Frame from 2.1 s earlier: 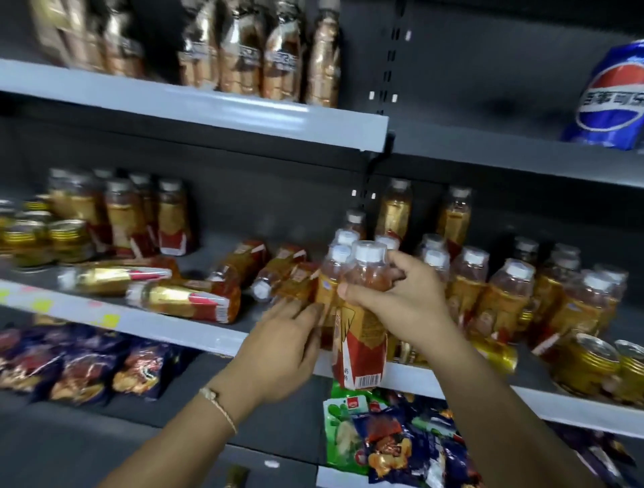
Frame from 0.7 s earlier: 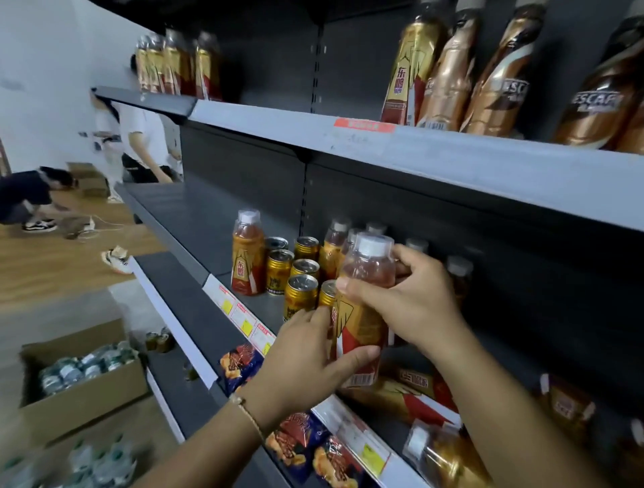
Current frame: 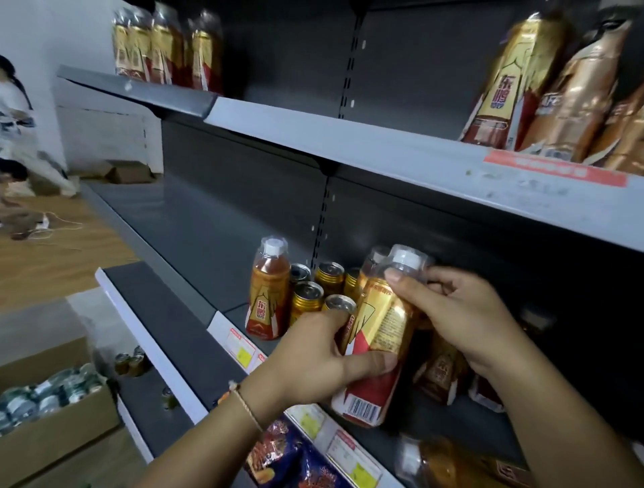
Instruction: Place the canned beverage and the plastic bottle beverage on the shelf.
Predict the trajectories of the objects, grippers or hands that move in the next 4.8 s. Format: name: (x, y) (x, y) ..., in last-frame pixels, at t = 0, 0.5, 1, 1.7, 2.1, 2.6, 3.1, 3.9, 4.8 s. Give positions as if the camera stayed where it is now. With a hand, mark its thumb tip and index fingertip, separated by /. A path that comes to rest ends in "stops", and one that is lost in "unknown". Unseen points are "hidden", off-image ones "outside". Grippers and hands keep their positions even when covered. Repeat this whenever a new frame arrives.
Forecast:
gold and red plastic drink bottle: (379, 337) (244, 263) (230, 220) (302, 233) (310, 239) stops
short gold drink can: (339, 308) (339, 308) (339, 308) (339, 308) (339, 308) (339, 308) (339, 308) (346, 341) (338, 352)
left hand: (394, 358)/(371, 342) (240, 282)/(243, 270) (219, 234)/(229, 224) (300, 256)/(298, 255) (302, 255)/(297, 259) (298, 269)/(302, 259) (256, 186)/(266, 181) (359, 355)/(336, 315) (346, 374)/(332, 333)
right hand: (392, 277)/(389, 280) (262, 215)/(272, 216) (266, 201)/(263, 188) (343, 241)/(333, 228) (348, 251)/(340, 238) (334, 257)/(324, 245) (336, 255)/(326, 241) (385, 394)/(401, 369) (386, 406)/(399, 406)

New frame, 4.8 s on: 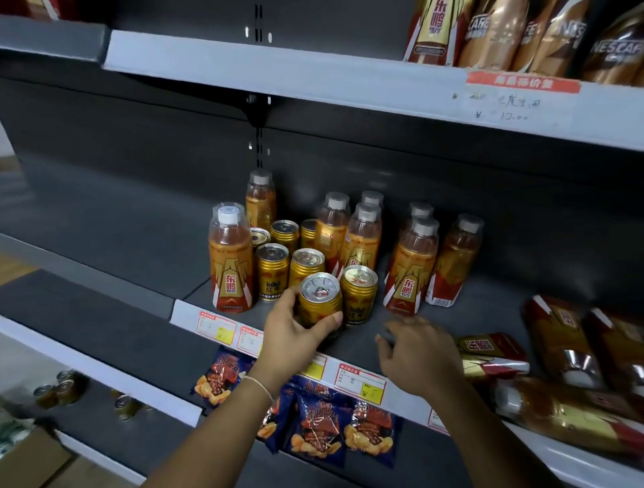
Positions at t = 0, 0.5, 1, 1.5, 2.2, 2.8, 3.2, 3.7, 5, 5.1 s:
short gold drink can: (320, 303) (352, 285) (553, 331) outside outside outside outside outside outside outside
left hand: (339, 318)/(315, 287) (371, 300)/(348, 268) (602, 360)/(544, 314) outside outside outside outside outside outside outside
right hand: (377, 332)/(385, 329) (381, 322)/(387, 325) (624, 388)/(622, 390) outside outside outside outside outside outside outside

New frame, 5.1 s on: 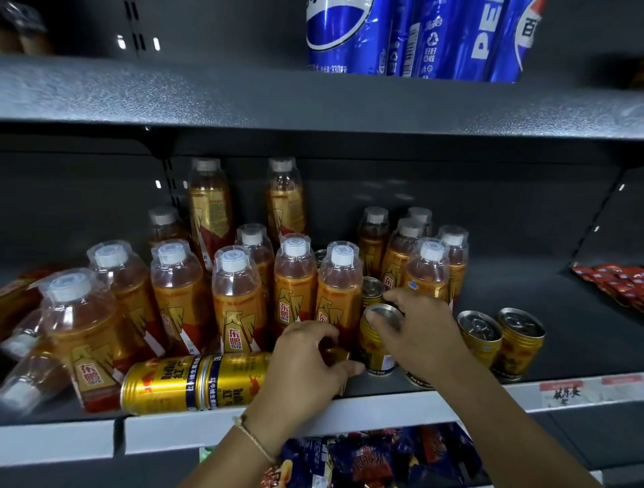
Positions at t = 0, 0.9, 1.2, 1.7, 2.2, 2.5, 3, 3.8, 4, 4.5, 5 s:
gold and red plastic drink bottle: (339, 296) (338, 295) (347, 277) (349, 285) (252, 346) (71, 395) outside outside outside outside outside
left hand: (365, 364)/(345, 330) (324, 334)/(315, 319) (332, 339)/(313, 323) (367, 359)/(327, 297) (272, 430)/(258, 370) outside/(92, 426) outside outside outside outside outside
right hand: (366, 308)/(379, 291) (315, 289)/(338, 252) (327, 257)/(354, 219) (331, 257)/(370, 200) (228, 287)/(244, 253) outside/(65, 292) outside outside outside outside outside

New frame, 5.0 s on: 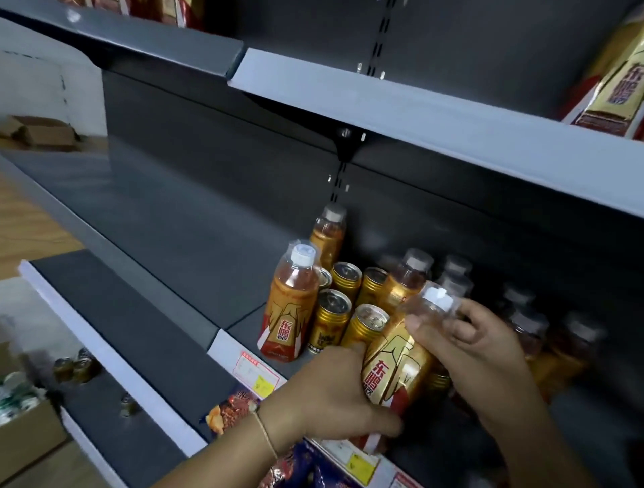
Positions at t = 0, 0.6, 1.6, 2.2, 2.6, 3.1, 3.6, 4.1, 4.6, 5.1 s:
gold and red plastic drink bottle: (402, 362) (397, 353) (414, 343) (415, 338) (413, 339) (413, 339) (413, 339) (413, 339) (413, 339) hidden
short gold drink can: (438, 380) (438, 380) (452, 388) (450, 393) (452, 396) (447, 398) (441, 401) (454, 411) outside hidden
left hand: (400, 425)/(382, 377) (401, 422)/(373, 359) (424, 403)/(385, 359) (416, 407)/(380, 365) (425, 418)/(402, 401) (449, 439)/(414, 413) (456, 442)/(409, 403) (464, 448)/(423, 410) outside unknown
right hand: (412, 329)/(419, 301) (384, 355)/(421, 293) (435, 383)/(461, 360) (426, 382)/(460, 375) (425, 391)/(459, 374) (421, 396)/(450, 374) (421, 405)/(440, 370) (442, 425)/(452, 386) outside unknown

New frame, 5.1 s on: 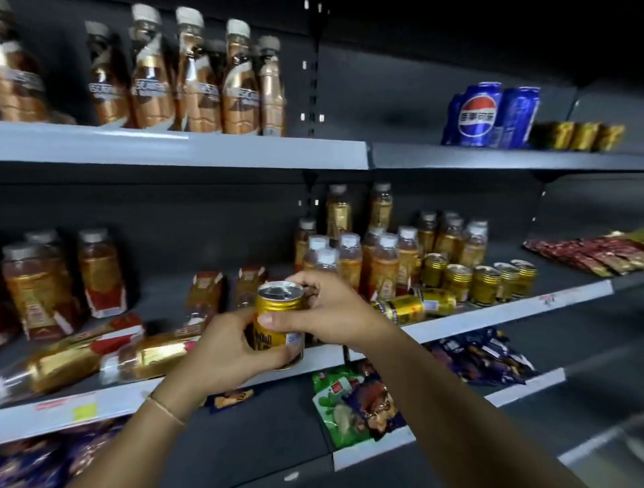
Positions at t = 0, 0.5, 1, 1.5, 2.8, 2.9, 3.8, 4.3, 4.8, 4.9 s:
short gold drink can: (280, 322) (398, 336) (458, 304) (448, 270) (415, 283) (415, 283) (442, 291) stops
gold and red plastic drink bottle: (473, 247) (473, 247) (473, 247) (473, 247) (473, 247) (473, 247) (476, 248) (466, 251) (487, 224) (489, 220)
left hand: (295, 349)/(287, 331) (435, 380)/(411, 331) (441, 327)/(429, 313) (437, 296)/(427, 287) (444, 293)/(423, 284) (444, 293)/(423, 284) (466, 273)/(453, 261) (470, 272)/(448, 258) (473, 273)/(448, 254) (475, 271)/(447, 249)
right hand: (266, 321)/(277, 296) (405, 331)/(405, 309) (447, 288)/(459, 277) (443, 260)/(452, 255) (422, 274)/(428, 265) (421, 274)/(428, 266) (475, 239)/(486, 221) (458, 253)/(474, 236) (478, 216)/(497, 204) (481, 212)/(499, 201)

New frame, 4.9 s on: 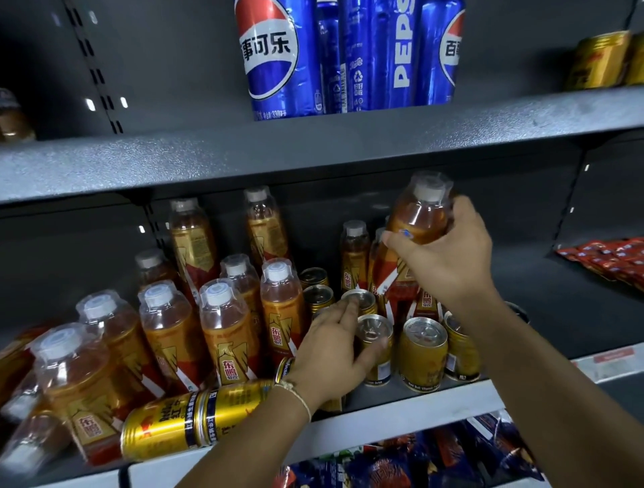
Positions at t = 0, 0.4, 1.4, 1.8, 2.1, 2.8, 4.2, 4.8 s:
gold and red plastic drink bottle: (411, 244) (395, 251) outside outside outside outside outside outside
left hand: (384, 337)/(355, 289) (387, 325)/(348, 273) outside outside outside outside outside outside
right hand: (383, 234)/(424, 209) (366, 244)/(410, 208) outside outside unknown

